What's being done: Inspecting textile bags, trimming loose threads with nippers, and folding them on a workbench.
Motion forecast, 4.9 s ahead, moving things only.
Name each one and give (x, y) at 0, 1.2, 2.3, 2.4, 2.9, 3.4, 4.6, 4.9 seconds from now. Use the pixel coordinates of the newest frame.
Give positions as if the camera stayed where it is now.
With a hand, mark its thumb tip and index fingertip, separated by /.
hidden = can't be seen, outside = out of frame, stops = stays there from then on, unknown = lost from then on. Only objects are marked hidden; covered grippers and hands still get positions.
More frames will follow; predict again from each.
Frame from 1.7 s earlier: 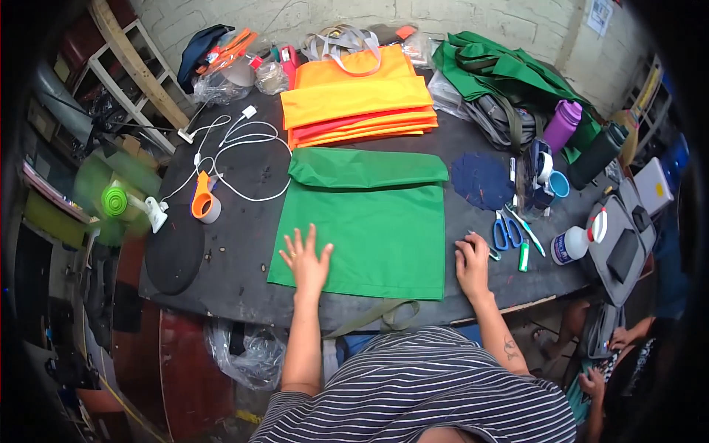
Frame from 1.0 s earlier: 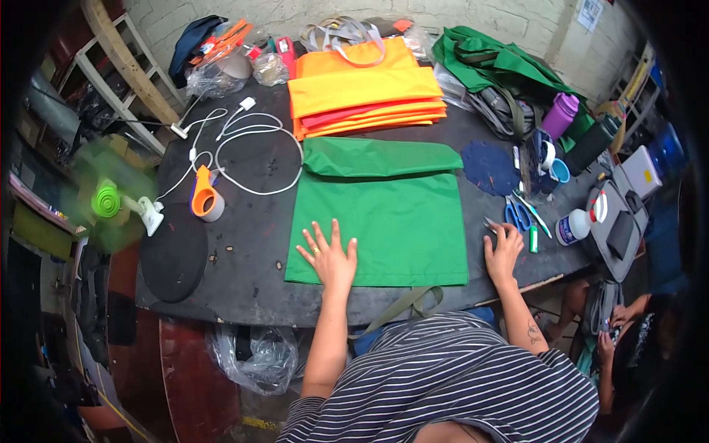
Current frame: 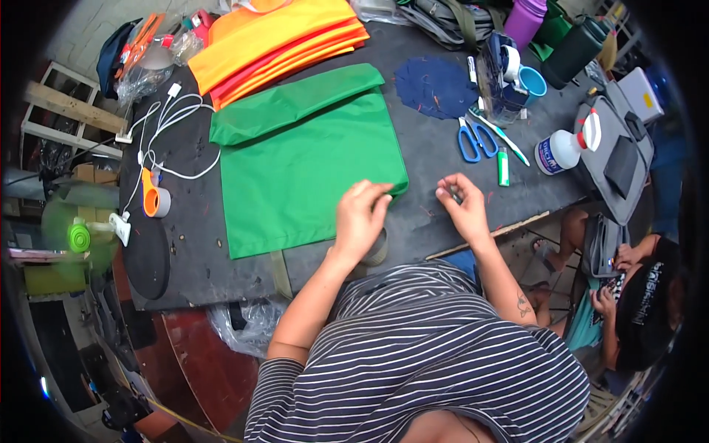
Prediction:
metal thread nippers: (454, 194) (437, 182) (422, 180) (423, 176) (398, 180) (404, 178) (442, 161) (439, 166)
left hand: (390, 200)/(390, 186) (376, 171)/(378, 164) (376, 177)/(372, 172) (373, 176)/(372, 173) (379, 181)/(376, 177) (368, 176)/(367, 174) (424, 193)/(406, 203) (367, 150)/(378, 136)
right hand: (438, 192)/(442, 183) (425, 193)/(417, 178) (413, 189)/(419, 167) (414, 186)/(422, 168) (402, 185)/(407, 176) (405, 182)/(415, 178) (418, 162)/(422, 163) (414, 172)/(420, 169)

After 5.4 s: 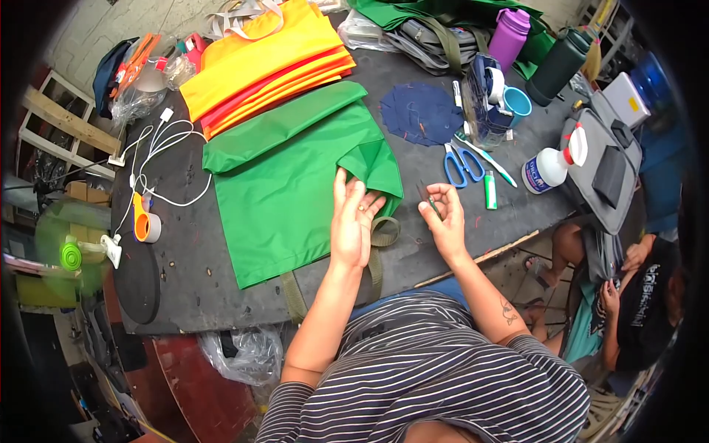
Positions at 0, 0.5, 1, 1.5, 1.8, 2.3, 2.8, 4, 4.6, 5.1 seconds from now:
metal thread nippers: (431, 203) (405, 202) (409, 200) (425, 206) (441, 210) (443, 217) stops
green lighter: (490, 190) (490, 190) (490, 190) (490, 190) (490, 190) (497, 178) (355, 209) (367, 212) stops
left hand: (359, 184)/(348, 161) (376, 187)/(336, 167) (373, 185)/(338, 167) (370, 186)/(353, 168) (339, 188)/(367, 182) (345, 180)/(357, 182) (319, 168)/(336, 178) (324, 180)/(340, 189) (317, 182)/(342, 178) (318, 183)/(343, 177)
right hand: (421, 204)/(429, 189) (406, 209)/(410, 193) (409, 207)/(410, 193) (420, 211)/(419, 201) (434, 216)/(439, 200) (494, 181)/(500, 175) (368, 208)/(356, 195) (357, 208)/(366, 200) (355, 212)/(363, 204) (353, 214)/(363, 207)

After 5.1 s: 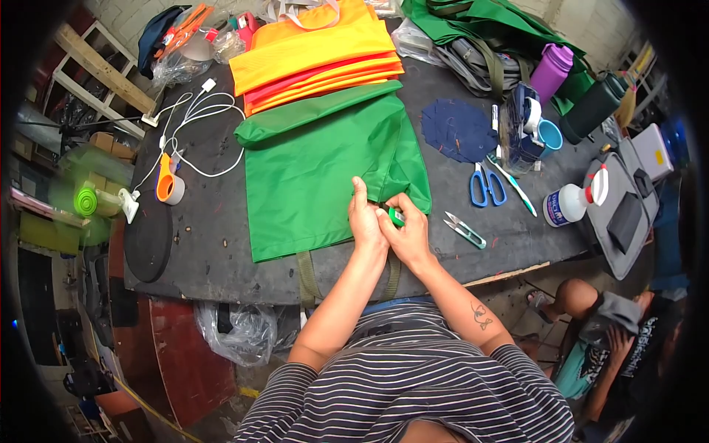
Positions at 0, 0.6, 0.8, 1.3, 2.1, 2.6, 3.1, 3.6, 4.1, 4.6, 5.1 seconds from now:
green tote bag with olive straps: (329, 169) (327, 168) (320, 167) (319, 167) (319, 167) (324, 171) (330, 172) (334, 169) (335, 155) (347, 185) (340, 171)
green lighter: (394, 216) (402, 225) (423, 219) (399, 220) (398, 223) (407, 174) (434, 157) (394, 230) (389, 220) (380, 252) (363, 230)
left hand: (353, 177)/(377, 176) (354, 176)/(369, 165) (383, 177)/(359, 151) (340, 184)/(363, 172) (338, 186)/(356, 174) (387, 173)/(406, 175) (331, 218)/(337, 206) (371, 196)/(367, 191) (362, 167)/(373, 157) (358, 146)/(355, 134) (338, 264)/(350, 231)
right hand: (381, 213)/(391, 208) (388, 222)/(394, 213) (415, 223)/(416, 216) (383, 215)/(390, 213) (386, 219)/(393, 216) (405, 182)/(401, 153) (441, 161)/(440, 148) (400, 223)/(394, 215) (397, 213)/(395, 211) (395, 260)/(377, 234) (410, 193)/(377, 161)

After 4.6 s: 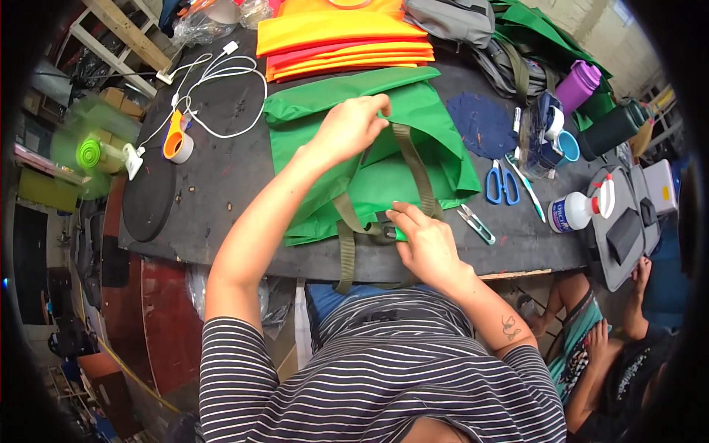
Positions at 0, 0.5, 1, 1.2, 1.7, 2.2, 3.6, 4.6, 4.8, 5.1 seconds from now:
green tote bag with olive straps: (369, 161) (363, 146) (364, 158) (364, 152) (358, 148) stops
metal thread nippers: (477, 225) (477, 225) (477, 225) (477, 225) (477, 225) (477, 225) (477, 225) (373, 189) (335, 193) (325, 193)
green lighter: (395, 233) (381, 207) (365, 182) (358, 171) (362, 177) (357, 182) (502, 201) (517, 212) stops
left hand: (385, 124)/(383, 111) (348, 240)/(365, 208) (312, 113)/(321, 106) (303, 118)/(305, 127) (296, 190)/(308, 177) (310, 178)/(315, 166) (307, 207)/(308, 188) (311, 203)/(303, 196) stops
right hand: (406, 244)/(392, 215) (430, 178)/(402, 141) (392, 173)/(388, 163) (353, 176)/(341, 154) (352, 174)/(357, 170) (348, 184)/(360, 173) (495, 192)/(506, 194) (383, 199)/(384, 181) (353, 198)/(349, 186) (346, 196)/(342, 188)

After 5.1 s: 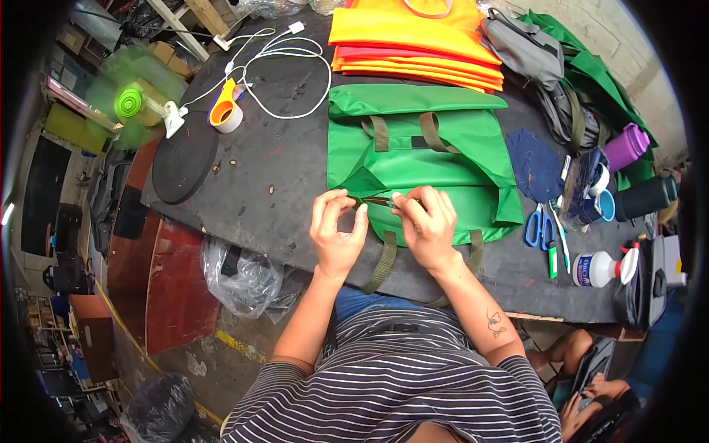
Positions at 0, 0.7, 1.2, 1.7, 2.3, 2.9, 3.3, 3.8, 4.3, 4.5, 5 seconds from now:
metal thread nippers: (382, 203) (377, 203) (373, 203) (392, 216) (376, 216) (374, 217) (372, 217) (371, 218) (392, 192) (390, 186) (380, 183)
left hand: (360, 206)/(354, 203) (357, 207)/(353, 204) (357, 207)/(355, 205) (344, 196)/(350, 197) (347, 202)/(349, 204) (344, 204)/(346, 207) (342, 203)/(344, 206) (339, 204)/(343, 206) (335, 192)/(335, 178) (356, 184)/(347, 175) (351, 180)/(349, 178)
right hand: (399, 208)/(399, 200) (394, 209)/(395, 202) (391, 208)/(391, 203) (387, 224)/(390, 212) (378, 226)/(383, 214) (376, 224)/(380, 213) (372, 226)/(375, 214) (369, 226)/(371, 217) (395, 197)/(404, 186) (397, 192)/(403, 182) (383, 188)/(389, 179)

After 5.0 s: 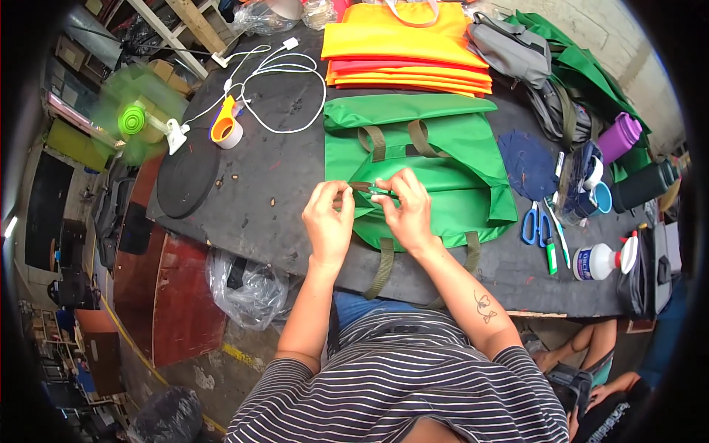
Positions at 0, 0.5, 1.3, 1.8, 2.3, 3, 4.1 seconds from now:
green tote bag with olive straps: (417, 167) (417, 169) (421, 174) (415, 178) (416, 179) (415, 202) (422, 55)
metal thread nippers: (373, 189) (367, 193) (535, 250) (538, 257) stops
left hand: (347, 190)/(346, 187) (342, 193)/(342, 190) (312, 190)/(305, 175) (323, 217)/(326, 185) (321, 238)/(315, 218) (321, 187)/(316, 148) outside
right hand: (378, 196)/(383, 186) (373, 198)/(380, 189) (532, 248)/(552, 236) (498, 189)/(500, 184) (516, 239)/(513, 226) (514, 194)/(517, 178) unknown

